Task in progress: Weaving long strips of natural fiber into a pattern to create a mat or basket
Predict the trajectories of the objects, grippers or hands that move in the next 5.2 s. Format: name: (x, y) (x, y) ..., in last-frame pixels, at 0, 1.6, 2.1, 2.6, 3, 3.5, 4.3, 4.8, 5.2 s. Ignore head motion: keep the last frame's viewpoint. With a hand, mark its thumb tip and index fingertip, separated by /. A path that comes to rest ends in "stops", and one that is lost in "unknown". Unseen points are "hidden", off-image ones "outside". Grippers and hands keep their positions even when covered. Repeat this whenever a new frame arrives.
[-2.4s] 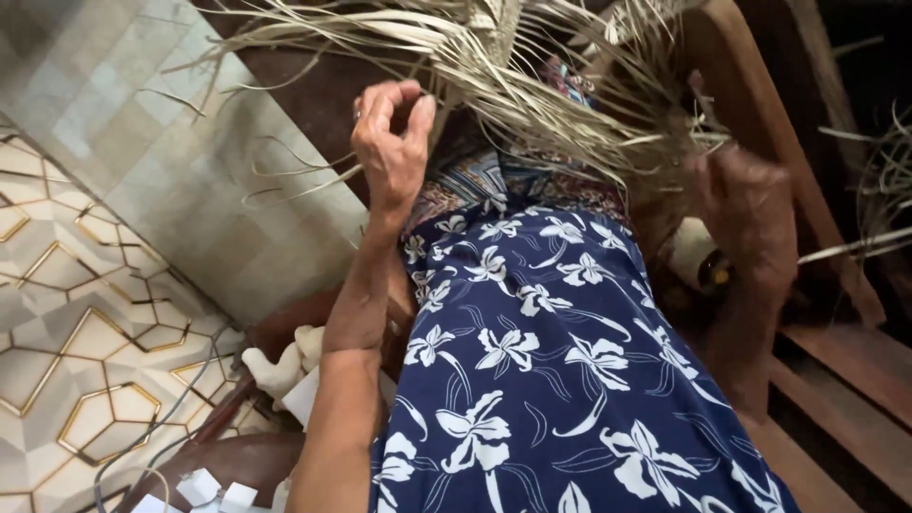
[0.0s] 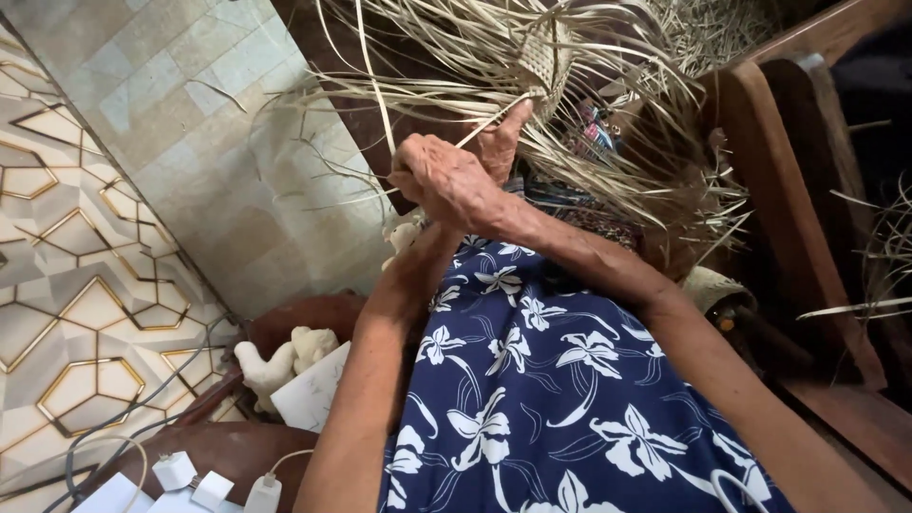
partly woven straw piece with loose strands: (542, 64) (506, 34) (518, 57) (533, 50) stops
long pale fiber strip: (388, 131) (372, 240) (402, 235) (396, 234) (404, 254) (345, 302) (355, 306) (355, 303) (495, 188)
left hand: (504, 97)/(495, 102) (493, 75)/(497, 76) (504, 82)/(496, 82) (528, 96)/(515, 97) (508, 180)/(499, 168) (477, 136)/(455, 117) (483, 138)/(488, 142) (508, 148)/(511, 155) (498, 125)/(469, 127)
right hand: (400, 182)/(408, 170) (472, 155)/(497, 102) (583, 129)/(565, 84) (549, 138)/(536, 94) (560, 133)/(537, 93) (563, 147)/(536, 97) (548, 144)/(542, 97) (503, 108)/(511, 99) (523, 91)/(527, 91)

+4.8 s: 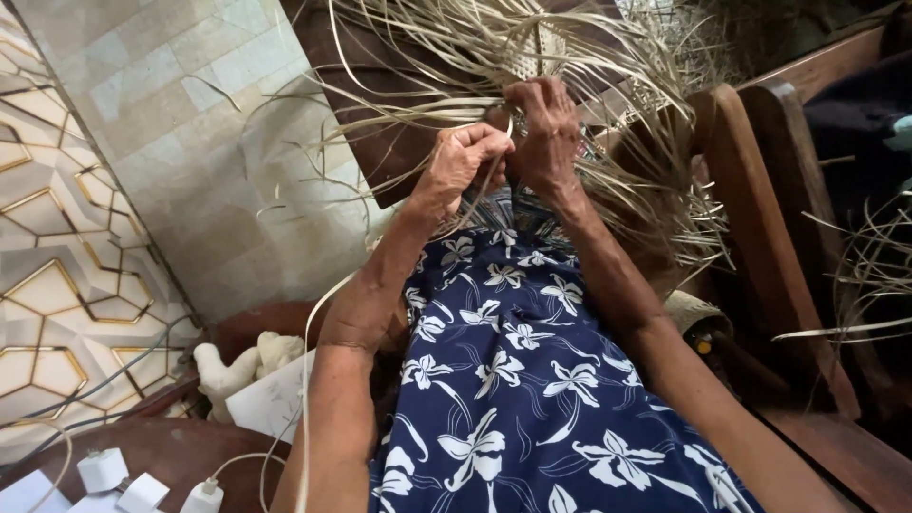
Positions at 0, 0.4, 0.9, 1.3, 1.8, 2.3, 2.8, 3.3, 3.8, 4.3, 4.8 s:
long pale fiber strip: (342, 285) (492, 186) (527, 173) (547, 157) hidden hidden hidden hidden hidden hidden hidden
left hand: (508, 143)/(511, 150) (498, 130)/(469, 131) (508, 120)/(516, 99) (502, 119)/(520, 100) (523, 123)/(502, 93) (511, 115)/(511, 98) (507, 106)/(486, 89) (363, 20)/(360, 40) (360, 112)/(367, 142) (493, 126)/(477, 139) (495, 125)/(470, 143)
right hand: (504, 110)/(513, 101) (525, 94)/(528, 95) (529, 98)/(531, 97) (534, 98)/(536, 100) (527, 109)/(523, 107) (526, 97)/(508, 87) (496, 101)/(486, 90) (512, 93)/(505, 87) (510, 97)/(510, 86) (512, 97)/(509, 90) (518, 100)/(511, 90)

